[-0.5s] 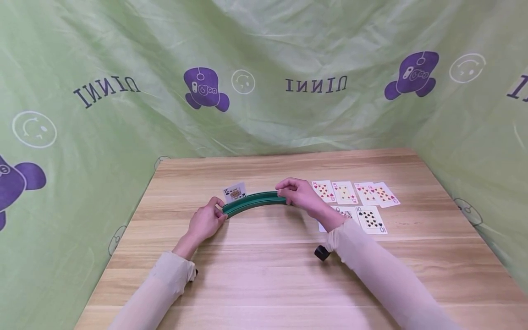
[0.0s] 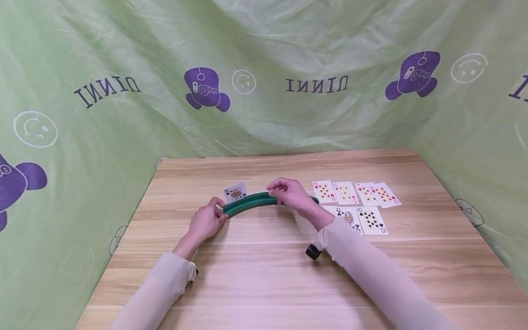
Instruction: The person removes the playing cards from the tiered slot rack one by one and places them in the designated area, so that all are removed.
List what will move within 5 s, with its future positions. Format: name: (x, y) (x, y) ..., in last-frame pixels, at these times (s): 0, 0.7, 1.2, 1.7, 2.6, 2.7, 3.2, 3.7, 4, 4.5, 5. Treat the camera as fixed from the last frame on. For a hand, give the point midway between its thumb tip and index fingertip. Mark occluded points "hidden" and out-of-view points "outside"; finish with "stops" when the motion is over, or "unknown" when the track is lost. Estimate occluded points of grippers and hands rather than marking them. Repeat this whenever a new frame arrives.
king of spades playing card: (236, 194) (236, 194) (236, 194) (236, 194) (238, 192) (239, 190) (245, 188) (254, 191) (263, 190) (274, 190) (287, 190)
right hand: (268, 191) (256, 190) (248, 189) (245, 188) (246, 187) (247, 185) (253, 184) (263, 184) (271, 183) (284, 182) (297, 182)

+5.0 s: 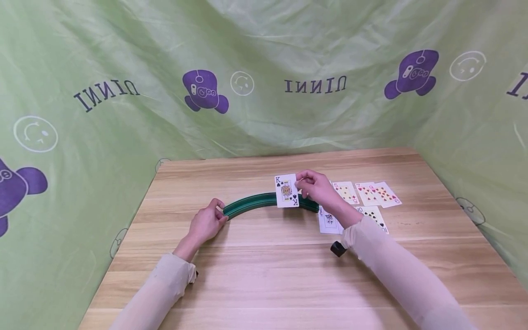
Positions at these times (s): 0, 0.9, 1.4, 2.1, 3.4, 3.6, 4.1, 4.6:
king of spades playing card: (286, 191) (312, 188) (328, 189) (348, 191) (381, 199) (386, 202) (394, 207) (397, 215)
right hand: (296, 182) (325, 181) (340, 182) (360, 184) (392, 191) (397, 193) (405, 198) (406, 203)

